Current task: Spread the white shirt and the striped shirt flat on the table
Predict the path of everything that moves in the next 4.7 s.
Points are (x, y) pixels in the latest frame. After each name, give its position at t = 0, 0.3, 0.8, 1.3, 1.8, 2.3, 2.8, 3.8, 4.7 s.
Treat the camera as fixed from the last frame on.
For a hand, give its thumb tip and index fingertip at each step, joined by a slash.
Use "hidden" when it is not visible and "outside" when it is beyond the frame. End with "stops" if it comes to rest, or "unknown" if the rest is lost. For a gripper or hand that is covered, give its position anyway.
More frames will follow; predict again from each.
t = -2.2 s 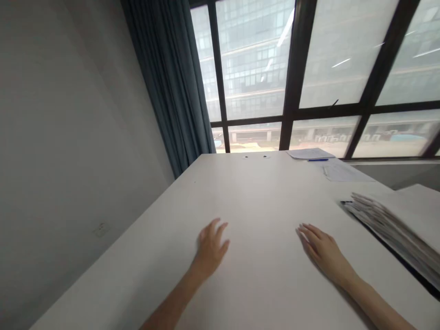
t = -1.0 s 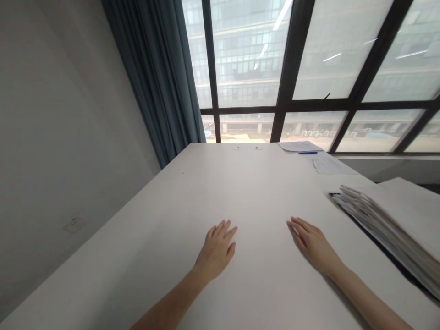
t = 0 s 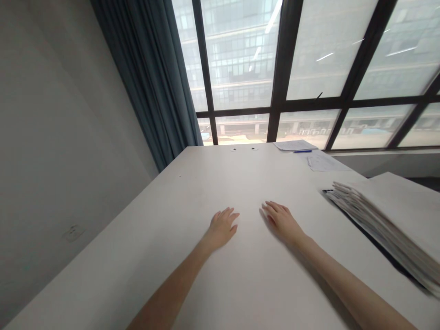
white shirt: (395, 206) (395, 206) (395, 206) (375, 204) (245, 247) (234, 243) (237, 246) (234, 253) (225, 217)
left hand: (234, 226)/(238, 216) (235, 222)/(238, 213) (235, 222)/(239, 213) (245, 218)/(250, 212) (236, 224)/(232, 203) (172, 197)/(178, 190) (195, 199)/(194, 189) (187, 191)/(192, 196) unknown
right hand: (271, 216)/(262, 209) (269, 216)/(263, 210) (294, 202)/(287, 194) (357, 187)/(369, 201) (241, 205)/(235, 213) (300, 181)/(301, 190) (277, 190)/(271, 184) (249, 181)/(244, 183) (293, 188)/(292, 191)

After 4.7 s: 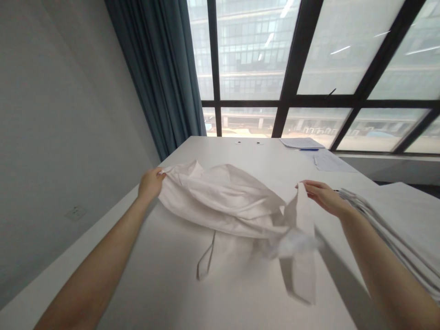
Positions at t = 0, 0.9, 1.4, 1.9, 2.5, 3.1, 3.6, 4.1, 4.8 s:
white shirt: (234, 209) (209, 221) (223, 217) (209, 204) (196, 196) (190, 194) (193, 190) stops
white shirt: (406, 215) (406, 215) (410, 207) (385, 207) (305, 231) (309, 221) hidden (276, 200) (275, 202)
right hand: (303, 185)/(301, 189) (306, 212)/(294, 206) (372, 209)/(380, 220) (382, 176)/(362, 181) (243, 221)/(239, 225) (253, 206)/(251, 217) (266, 189)/(255, 194) (247, 207)/(247, 212) (251, 203)/(240, 202)

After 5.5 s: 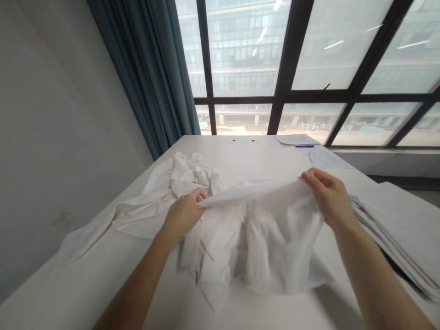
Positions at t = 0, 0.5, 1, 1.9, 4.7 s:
white shirt: (258, 234) (272, 228) (264, 221) (260, 226) (220, 209)
left hand: (204, 205)/(206, 202) (175, 190)/(176, 191) (203, 219)/(210, 212) (231, 210)/(229, 206) (130, 202)/(122, 195)
right hand: (298, 174)/(305, 189) (334, 170)/(341, 179) (308, 201)/(298, 185) (261, 190)/(262, 201) (362, 181)/(355, 176)

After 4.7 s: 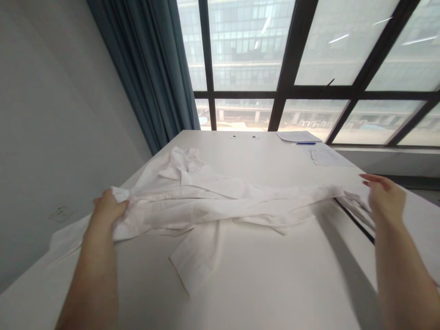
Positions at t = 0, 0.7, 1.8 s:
white shirt: (220, 206) (222, 218) (224, 216)
left hand: (127, 198)/(118, 190) (201, 165)/(203, 169) (142, 196)/(145, 198)
right hand: (366, 180)/(358, 174) (275, 247)/(286, 259) (282, 186)/(282, 175)

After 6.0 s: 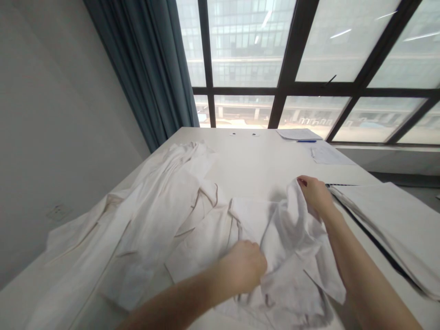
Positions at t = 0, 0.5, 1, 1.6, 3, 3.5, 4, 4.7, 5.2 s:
white shirt: (289, 257) (260, 234) (258, 243) (253, 230) (226, 212) (232, 230) (244, 229) (230, 244) (252, 230)
left hand: (262, 284)/(256, 272) (218, 178)/(216, 178) (243, 199)/(244, 188) (202, 179)/(205, 175) unknown
right hand: (299, 182)/(296, 182) (293, 182)/(289, 175) (243, 201)/(241, 196) (298, 169)/(302, 169) (295, 168)/(295, 169) (256, 206)/(262, 212) (290, 201)/(313, 217) (282, 255)/(282, 253) (319, 169)/(319, 176)

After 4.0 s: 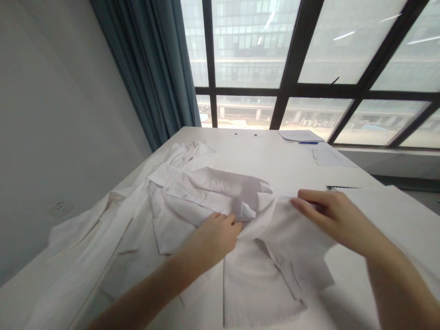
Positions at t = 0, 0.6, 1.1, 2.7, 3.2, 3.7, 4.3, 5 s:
white shirt: (247, 229) (232, 244) (254, 230) (210, 187) (143, 206) stops
white shirt: (406, 220) (406, 220) (406, 220) (406, 220) (406, 220) (415, 224) hidden hidden
left hand: (235, 238)/(238, 237) (186, 305)/(205, 286) (189, 240)/(190, 243) unknown
right hand: (292, 202)/(315, 219) (283, 257)/(283, 255) (321, 171)/(321, 178) (268, 79)/(259, 77) (275, 185)/(274, 176) (373, 215)/(385, 225) (265, 195)/(268, 205) (267, 189)/(266, 196)

